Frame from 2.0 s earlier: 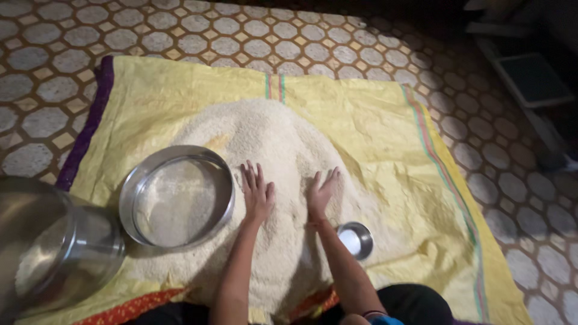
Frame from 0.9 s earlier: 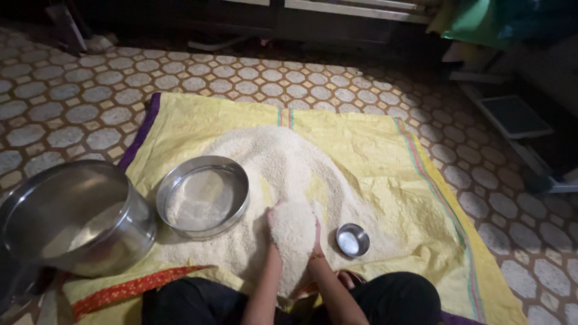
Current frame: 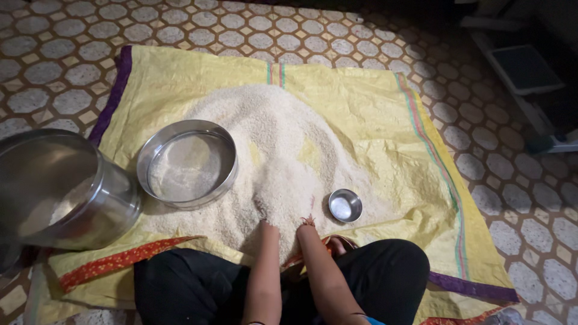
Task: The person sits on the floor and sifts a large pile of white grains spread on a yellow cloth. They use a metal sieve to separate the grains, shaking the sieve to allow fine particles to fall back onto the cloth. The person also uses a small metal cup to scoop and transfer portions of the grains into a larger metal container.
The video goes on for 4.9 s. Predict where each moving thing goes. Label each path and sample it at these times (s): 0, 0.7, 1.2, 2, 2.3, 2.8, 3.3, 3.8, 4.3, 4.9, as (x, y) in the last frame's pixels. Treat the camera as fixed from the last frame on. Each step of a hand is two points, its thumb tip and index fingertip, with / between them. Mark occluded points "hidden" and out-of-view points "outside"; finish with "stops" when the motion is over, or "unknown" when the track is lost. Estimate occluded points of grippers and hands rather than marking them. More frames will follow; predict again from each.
round metal sieve: (187, 164) (187, 164) (187, 164) (187, 164) (187, 164) (187, 164) (187, 164) (196, 164) (207, 169) (218, 176)
left hand: (261, 178)/(274, 178) (260, 179)/(269, 179) (260, 182)/(266, 185) (192, 192)/(200, 195) (185, 197)/(193, 188) (176, 186)/(183, 181) (177, 189)/(185, 180) (178, 189)/(188, 182) (165, 194)/(177, 189) (195, 200)/(206, 198)
right hand: (306, 176)/(293, 177) (307, 174)/(297, 180) (308, 181)/(300, 187) (257, 174)/(250, 186) (245, 174)/(238, 187) (229, 174)/(215, 171) (232, 172)/(217, 167) (228, 172)/(220, 172) (238, 198)/(250, 192) (247, 207)/(259, 201)

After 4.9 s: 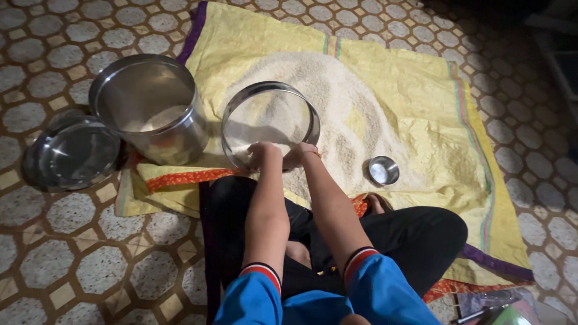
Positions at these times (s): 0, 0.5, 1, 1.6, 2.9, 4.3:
round metal sieve: (270, 126) (267, 126) (269, 126) (273, 126) (276, 125) (365, 115)
left hand: (248, 143)/(256, 144) (243, 147)/(247, 150) (238, 152)/(242, 156) (229, 119)/(236, 118) (261, 103)/(250, 85) (347, 157)/(325, 139)
right hand: (290, 159)/(301, 157) (281, 167)/(291, 166) (276, 171)/(287, 170) (275, 157)/(292, 164) (307, 157)/(298, 153) (405, 121)/(430, 110)

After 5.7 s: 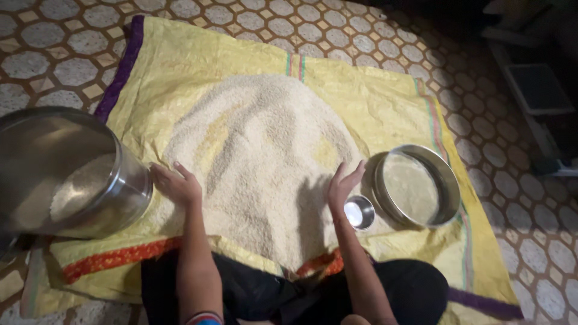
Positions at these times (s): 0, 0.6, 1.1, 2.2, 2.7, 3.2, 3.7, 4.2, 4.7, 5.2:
round metal sieve: (416, 187) (416, 189) (386, 107) (285, 65) (283, 89) (300, 169) (308, 101) (291, 58) (287, 71) (296, 112)
left hand: (178, 163)/(152, 162) (189, 155)/(166, 150) (270, 159)/(249, 139) (277, 103)/(276, 77) (282, 121)/(288, 111) (295, 198)/(303, 185) (288, 151)/(297, 138) (272, 87)/(281, 70) (271, 102)/(276, 91) (282, 135)/(288, 123)
right hand: (343, 166)/(364, 163) (381, 178)/(390, 177) (425, 142)/(424, 138) (311, 91)/(305, 91) (297, 127)/(293, 109) (317, 207)/(313, 185) (323, 154)/(323, 139) (295, 99)/(296, 85) (297, 106)/(295, 92) (310, 149)/(306, 130)

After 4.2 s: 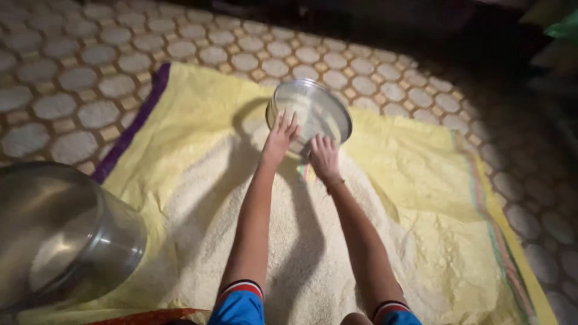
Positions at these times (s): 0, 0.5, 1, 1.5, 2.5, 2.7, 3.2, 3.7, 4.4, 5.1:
round metal sieve: (309, 117) (305, 129) (311, 172) (337, 228) (352, 224) (330, 218) (245, 125) (254, 138) (277, 235) (194, 177)
left hand: (288, 141)/(298, 125) (287, 155)/(293, 144) (296, 195)/(303, 182) (317, 259)/(315, 248) (319, 240)/(322, 233) (295, 240)/(298, 231) (229, 150)/(233, 133) (240, 170)/(247, 156) (257, 284)/(263, 264) (204, 201)/(204, 192)
right hand: (313, 154)/(315, 140) (315, 163)/(313, 149) (327, 215)/(323, 195) (349, 284)/(352, 260) (359, 275)/(362, 252) (336, 269)/(339, 248) (263, 155)/(259, 139) (270, 176)/(266, 161) (307, 277)/(298, 258) (232, 195)/(231, 180)

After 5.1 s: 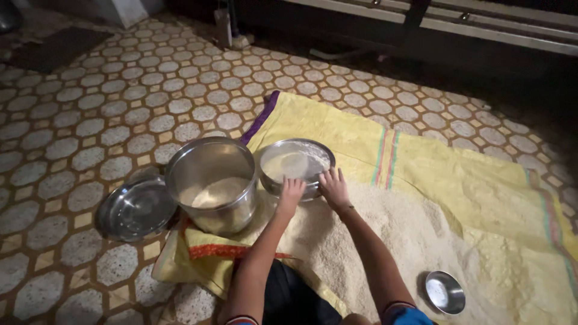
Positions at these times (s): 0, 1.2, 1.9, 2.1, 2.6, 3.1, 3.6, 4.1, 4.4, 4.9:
round metal sieve: (297, 168) (313, 222) (393, 233) (388, 229) (425, 198) (385, 252) (364, 279) (360, 276) (360, 264) (360, 250)
left hand: (300, 187)/(302, 180) (319, 265)/(327, 242) (374, 314)/(362, 286) outside (361, 321)/(362, 319) outside (321, 271)/(306, 254) (315, 278)/(309, 273) (316, 264)/(310, 258) (318, 245)/(314, 237)
right hand: (321, 187)/(322, 175) (360, 244)/(361, 219) (434, 257)/(426, 253) (432, 258)/(426, 261) (477, 248)/(470, 251) (452, 247)/(440, 236) (409, 262)/(398, 251) (406, 261)/(403, 256) (401, 253)/(398, 249) (399, 238)/(397, 236)

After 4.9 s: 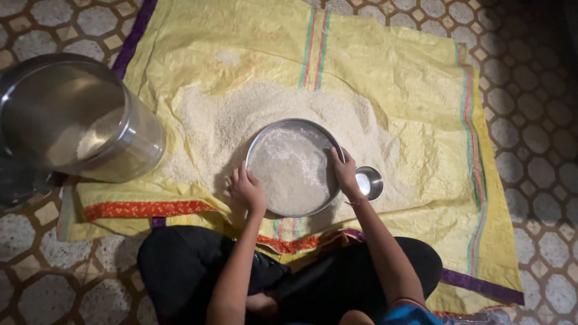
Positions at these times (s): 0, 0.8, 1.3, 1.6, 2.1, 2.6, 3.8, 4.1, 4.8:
round metal sieve: (294, 168) (297, 137) (274, 160) (239, 145) (278, 126) (261, 121) (276, 120) (285, 124) (329, 132)
left hand: (249, 170)/(244, 163) (249, 128)/(247, 120) (230, 213)/(230, 212) (242, 211)/(245, 205) (242, 217)/(242, 213) (219, 194)/(210, 177) (233, 206)/(226, 196) (234, 202)/(229, 197) (336, 170)/(355, 166)
right hand: (333, 149)/(331, 147) (344, 133)/(341, 134) (326, 164)/(327, 144) (291, 140)/(284, 140) (320, 118)/(316, 119) (311, 119)/(313, 123) (318, 119)/(319, 115) (332, 129)/(330, 128) (382, 156)/(363, 147)

